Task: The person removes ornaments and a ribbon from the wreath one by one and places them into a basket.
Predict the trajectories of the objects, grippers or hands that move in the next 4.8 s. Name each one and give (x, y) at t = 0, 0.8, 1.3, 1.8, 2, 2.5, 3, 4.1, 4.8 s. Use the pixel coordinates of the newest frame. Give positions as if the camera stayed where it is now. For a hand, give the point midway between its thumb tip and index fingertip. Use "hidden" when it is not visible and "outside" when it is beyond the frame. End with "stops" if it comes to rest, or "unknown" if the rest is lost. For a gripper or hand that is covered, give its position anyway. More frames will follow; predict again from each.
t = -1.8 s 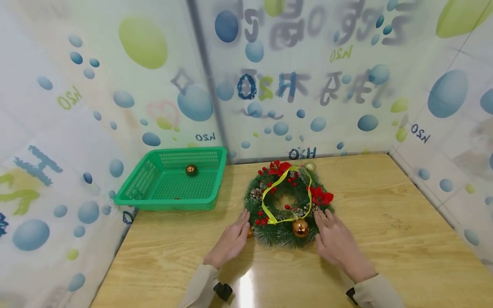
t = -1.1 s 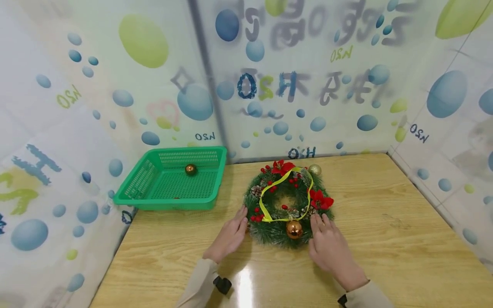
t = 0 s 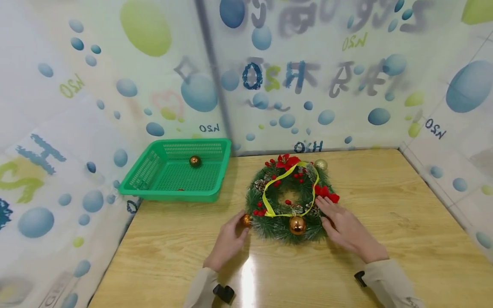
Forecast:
small orange ball ornament: (246, 221) (243, 220) (242, 216) (242, 217) (243, 222) (247, 223) (247, 222) (243, 217) (230, 202)
left hand: (242, 220) (241, 222) (241, 218) (240, 218) (241, 222) (243, 225) (245, 224) (241, 218) (228, 203)

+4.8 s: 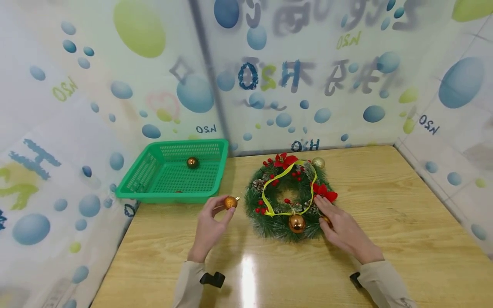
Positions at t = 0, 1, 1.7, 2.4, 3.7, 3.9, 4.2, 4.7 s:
small orange ball ornament: (230, 203) (205, 187) (190, 181) (181, 174) (182, 175) (192, 184) stops
left hand: (228, 203) (201, 188) (186, 181) (177, 172) (172, 167) (173, 165) (178, 165) (187, 172)

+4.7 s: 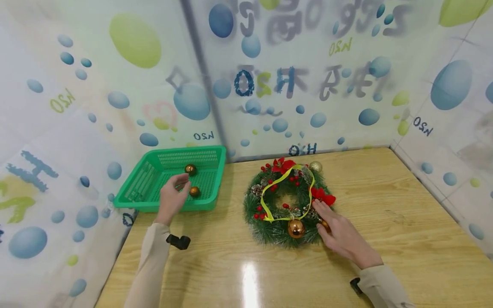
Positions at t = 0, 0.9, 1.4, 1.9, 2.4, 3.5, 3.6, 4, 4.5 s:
shiny copper ball ornament: (296, 228) (296, 228) (296, 228) (296, 228) (296, 228) (285, 230) (284, 231) (280, 232) (275, 231)
left hand: (185, 179) (218, 192) (236, 209) (244, 216) (247, 217) (244, 212) (244, 212) (243, 211) (241, 209)
right hand: (312, 213) (312, 213) (312, 213) (312, 213) (312, 213) (307, 217) (306, 218) (304, 221) (301, 222)

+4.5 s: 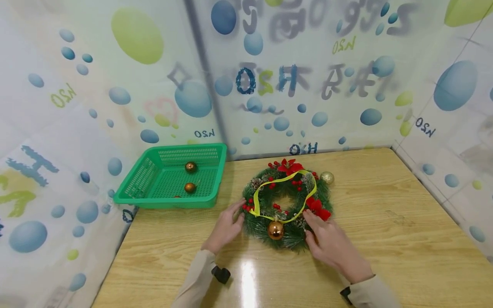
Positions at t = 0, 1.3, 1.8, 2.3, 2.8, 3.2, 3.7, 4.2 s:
shiny copper ball ornament: (275, 230) (273, 229) (269, 225) (264, 220) (260, 217) (256, 216) stops
small orange ball ornament: hidden (309, 239) (304, 237) (296, 237) (290, 238) (285, 239) (281, 238) (281, 237)
left hand: (241, 207) (246, 226) (245, 219) (243, 211) (241, 208) (240, 205) (240, 201) (238, 201)
right hand: (300, 222) (315, 202) (313, 205) (311, 209) (309, 213) (308, 216) (306, 218) (311, 217)

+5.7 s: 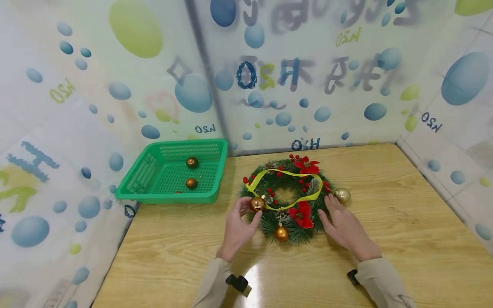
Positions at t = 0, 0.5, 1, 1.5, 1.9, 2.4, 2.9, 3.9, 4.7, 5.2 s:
shiny copper ball ornament: (257, 204) (260, 195) (259, 184) (260, 182) (259, 180) (251, 179) (236, 174) (196, 165) (180, 167) (175, 168)
left hand: (254, 206) (256, 196) (256, 186) (257, 183) (256, 182) (248, 179) (232, 174) (192, 165) (175, 166) (170, 167)

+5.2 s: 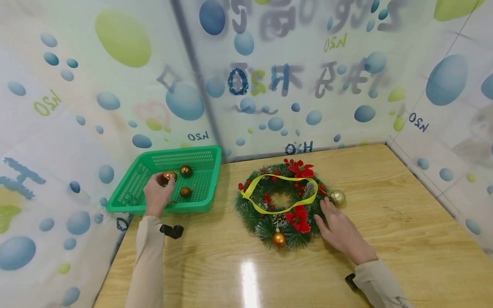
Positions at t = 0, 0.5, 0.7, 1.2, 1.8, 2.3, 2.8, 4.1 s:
shiny copper ball ornament: (169, 177) (151, 193) (143, 201) stops
left hand: (163, 175) (166, 176) (173, 175) (195, 180) (232, 208) (259, 227) (270, 234) (273, 232)

